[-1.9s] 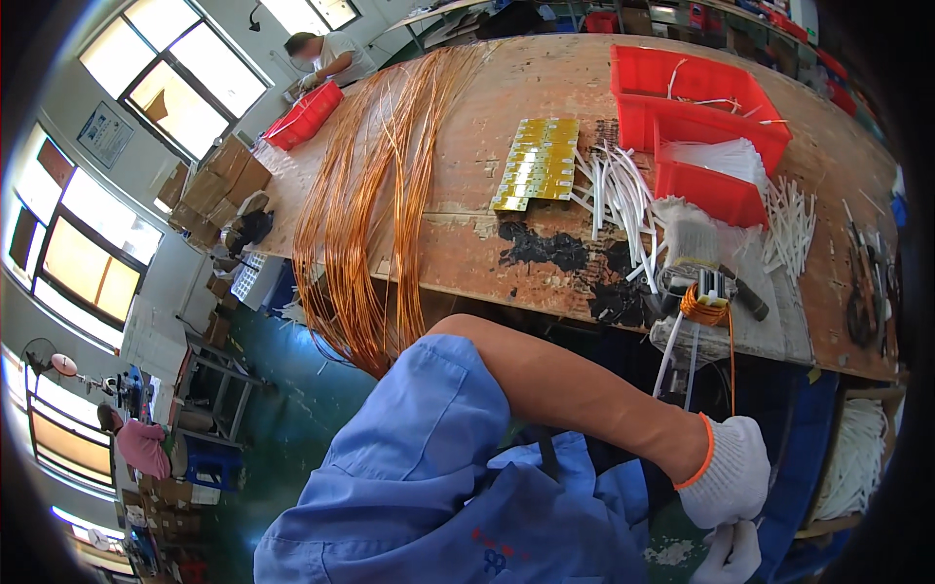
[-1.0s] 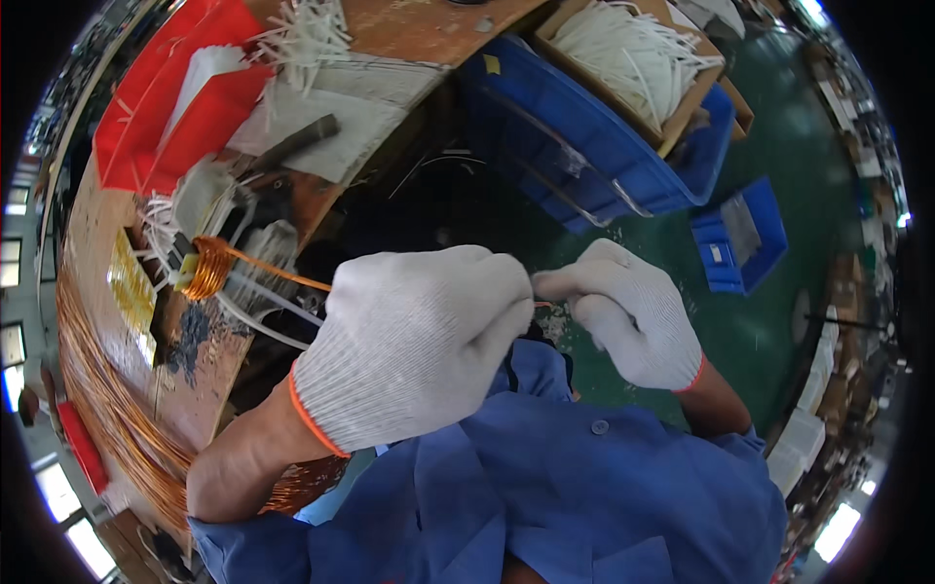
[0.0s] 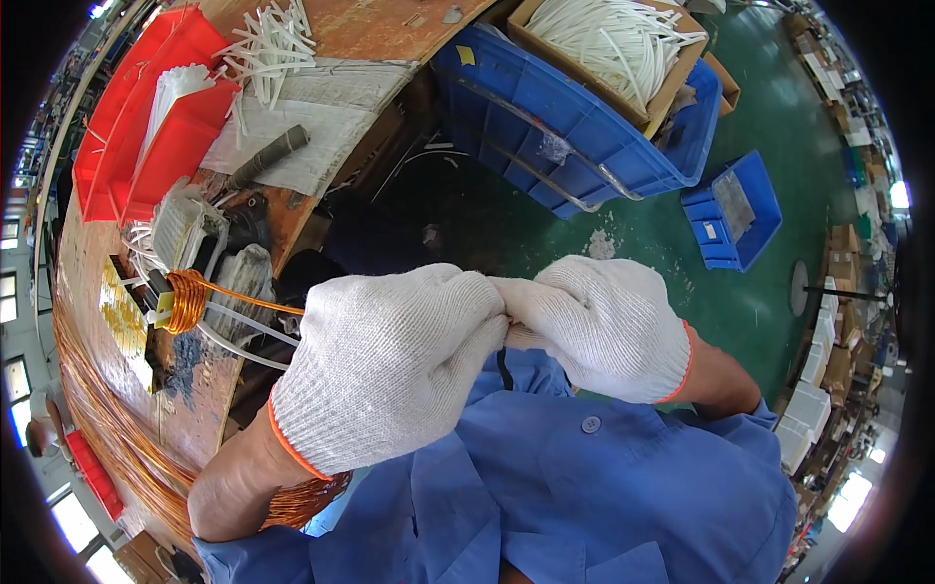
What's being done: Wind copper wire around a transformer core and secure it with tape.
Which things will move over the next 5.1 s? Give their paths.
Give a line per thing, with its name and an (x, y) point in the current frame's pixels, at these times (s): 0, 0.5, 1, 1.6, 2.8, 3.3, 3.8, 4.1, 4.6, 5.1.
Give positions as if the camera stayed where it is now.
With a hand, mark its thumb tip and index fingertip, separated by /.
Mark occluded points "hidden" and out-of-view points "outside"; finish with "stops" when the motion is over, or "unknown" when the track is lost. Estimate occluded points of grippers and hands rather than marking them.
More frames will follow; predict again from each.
white insulating sleeve: hidden hidden hidden hidden hidden (346, 303) (317, 340) (276, 332) (218, 329) (317, 276)
left hand: (482, 321)/(480, 312) (467, 329)/(461, 206) (380, 330)/(391, 312) (377, 332)/(388, 306) (218, 312)/(227, 258) (216, 299)/(226, 249) (314, 361)/(369, 320) (245, 320)/(293, 287) (207, 328)/(238, 322) (228, 301)/(164, 251)
right hand: (508, 343)/(495, 290) (501, 325)/(472, 241) (481, 325)/(464, 257) (454, 317)/(482, 290) (399, 342)/(403, 347) (467, 332)/(466, 340) (475, 421)/(480, 429) (469, 435)/(473, 440) (414, 465)/(417, 453) (384, 288)/(391, 306)

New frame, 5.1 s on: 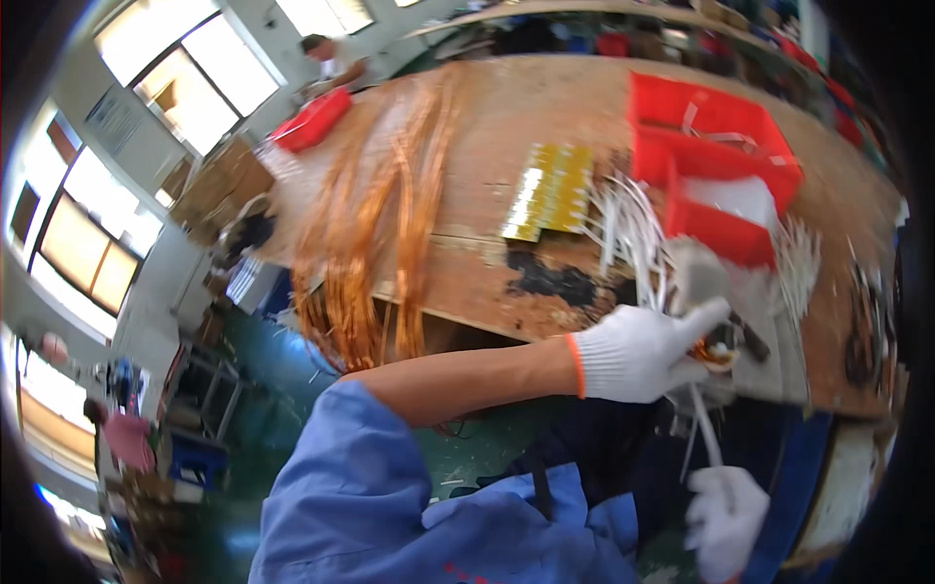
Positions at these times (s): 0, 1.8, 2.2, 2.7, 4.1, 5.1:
copper-wound transformer core: (711, 347) (709, 345) (711, 348) (708, 347) (709, 344) (713, 300)
white insulating sleeve: (706, 428) (723, 379) (737, 391) (738, 392) (738, 394) hidden
white cable tie: (688, 445) (720, 342) (705, 379) (711, 374) (692, 413) (654, 424)
left hand: (695, 376)/(711, 298) (673, 377)/(713, 310) (677, 377)/(716, 311) (678, 373)/(715, 308) (687, 387)/(706, 305) (715, 334)/(714, 271)
right hand: (714, 481)/(700, 488) (697, 357)/(724, 338) (668, 423)/(666, 414) (721, 397)/(696, 399) (758, 448)/(738, 417) (736, 354)/(716, 343)

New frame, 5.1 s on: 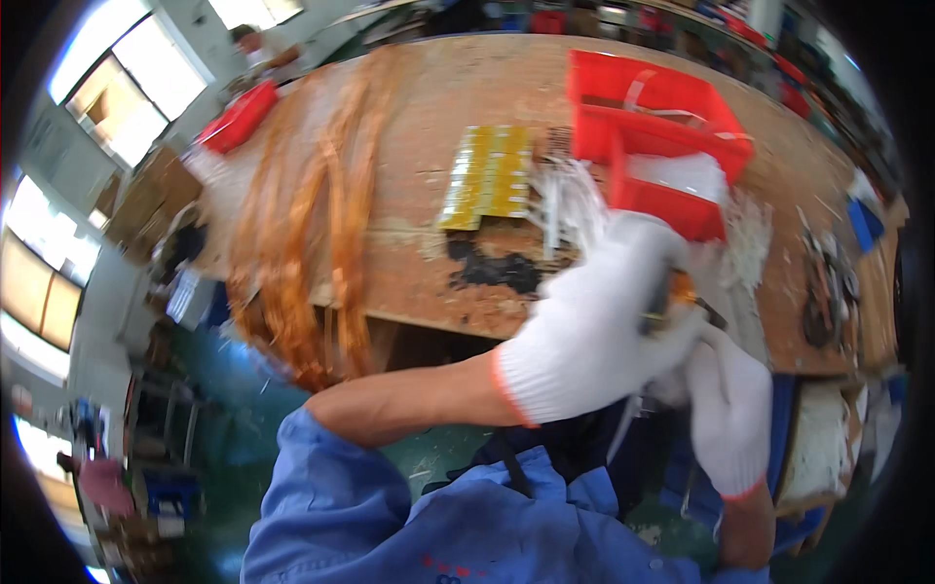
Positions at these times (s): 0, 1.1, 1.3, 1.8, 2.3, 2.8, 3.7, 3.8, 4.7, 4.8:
copper-wound transformer core: (672, 292) (701, 112) (704, 121) hidden hidden hidden hidden hidden hidden hidden
transformer core with yellow end plate: hidden (459, 230) (454, 227) (516, 247) (610, 284) (652, 302) (655, 311) (655, 315) (665, 328) (665, 328)
metal vise handle: hidden hidden hidden hidden (635, 410) (623, 418) (661, 429) (633, 411) (639, 407) (640, 408)
left hand: (676, 326)/(674, 264) (470, 266)/(466, 235) (458, 261)/(455, 222) (447, 226)/(461, 194) (622, 292)/(622, 245) (659, 328)/(648, 280) (658, 335)/(648, 281) (658, 335)/(648, 284) (574, 277)/(552, 236) (462, 238)/(446, 220)
right hand: (699, 345)/(676, 332) (703, 108)/(713, 115) (702, 88)/(702, 82) (540, 468)/(533, 423) (595, 437)/(625, 396) (590, 425)/(586, 408) (619, 447)/(636, 416) (581, 441)/(605, 397) (642, 434)/(651, 413) (640, 452)/(643, 435)

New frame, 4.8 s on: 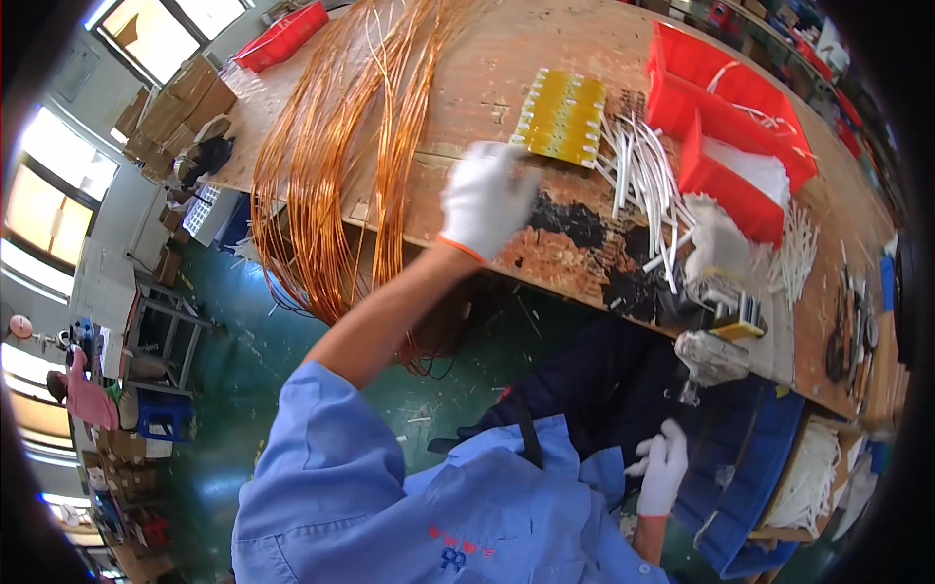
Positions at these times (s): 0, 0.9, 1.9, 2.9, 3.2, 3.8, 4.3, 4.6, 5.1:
long copper wire: hidden (720, 261) (620, 432) (634, 404) (652, 414) (655, 438) (675, 449) (668, 457) (658, 456)
white insulating sleeve: hidden hidden hidden hidden hidden (635, 408) (654, 427) (650, 441) (637, 448)
left hand: (536, 173)/(521, 150) (679, 388)/(683, 371) (617, 303)/(630, 317) (658, 274)/(650, 253) (660, 270)/(665, 263) (642, 421)/(631, 423) (645, 428)/(655, 426) (639, 457)/(667, 437) (628, 466)/(649, 440)
right hand: (660, 439)/(664, 422) (523, 474)/(527, 433) (613, 476)/(618, 455) (638, 463)/(639, 443) (657, 462)/(665, 437) (646, 446)/(659, 426) (675, 463)/(683, 449) (668, 475)/(675, 452) (658, 477)/(671, 455)

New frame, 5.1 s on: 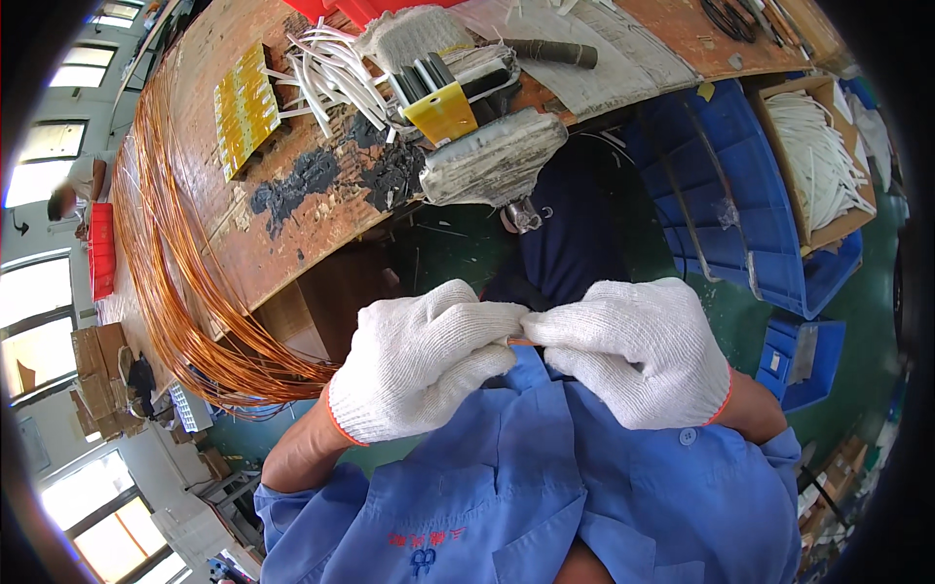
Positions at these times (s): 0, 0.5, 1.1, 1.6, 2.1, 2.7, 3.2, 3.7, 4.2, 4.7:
long copper wire: (520, 342) (516, 356) (511, 350) (511, 352) (519, 326) (395, 251) (404, 246) (427, 61) (449, 130) (545, 111)
white insulating sleeve: (501, 340) (499, 343) (496, 346) (479, 336) (463, 328) (449, 277) (451, 265) (398, 92) (498, 264) (489, 238)
left hand: (508, 368)/(511, 318) (491, 376)/(504, 336) (481, 354)/(502, 367) (475, 372)/(485, 353) (447, 347)/(452, 334) (567, 339)/(557, 328) (577, 321)/(562, 312) (379, 139)/(372, 105) (461, 179)/(445, 150) (472, 204)/(446, 149)
right hand: (552, 359)/(531, 332) (563, 371)/(536, 335) (571, 360)/(526, 339) (517, 369)/(497, 283) (565, 339)/(549, 299) (619, 332)/(608, 322) (641, 319)/(616, 302) (489, 37)/(437, 24) (515, 121)/(482, 101) outside

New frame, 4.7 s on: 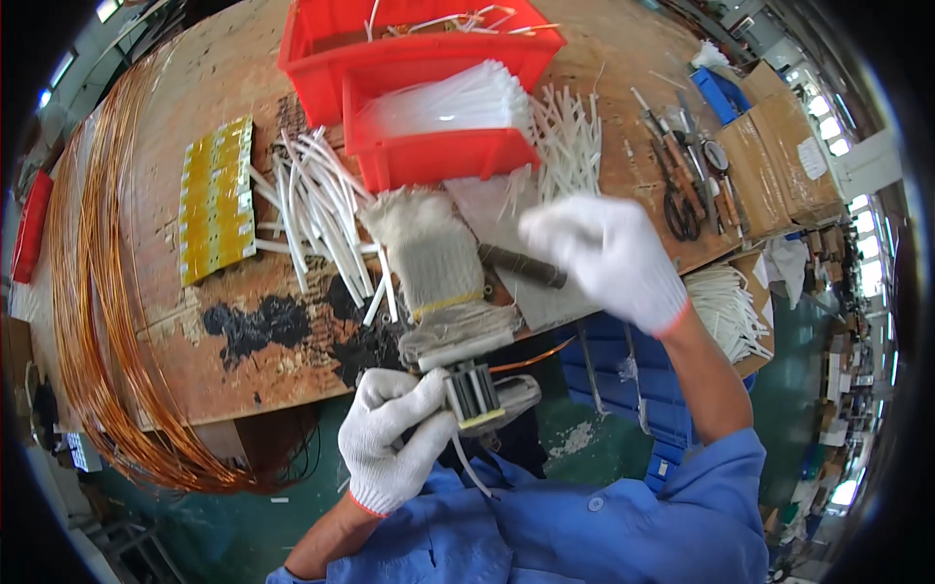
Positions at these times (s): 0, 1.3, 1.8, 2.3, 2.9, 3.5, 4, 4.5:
long copper wire: (526, 361) hidden (536, 354) (529, 374) (521, 394) (454, 389) (530, 406) (452, 371)
white insulating sleeve: (465, 458) (469, 446) (465, 448) (462, 436) (473, 452) (465, 423) (473, 451) (461, 441)
white cable tie: hidden (465, 390) (506, 536) (464, 386) (496, 401) stops
left hand: (447, 418)/(442, 382) (484, 412)/(447, 349) (456, 411)/(445, 356) (479, 407)/(446, 352) (472, 386)/(446, 349) (488, 400)/(391, 344) (465, 389)/(450, 349) (466, 386)/(406, 336)
right hand: (539, 240)/(533, 229) (498, 420)/(512, 402) (545, 501)/(533, 486) (513, 419)/(501, 397) (554, 431)/(565, 426) (446, 363)/(448, 343) (567, 449)/(575, 445) (466, 324)/(475, 324)

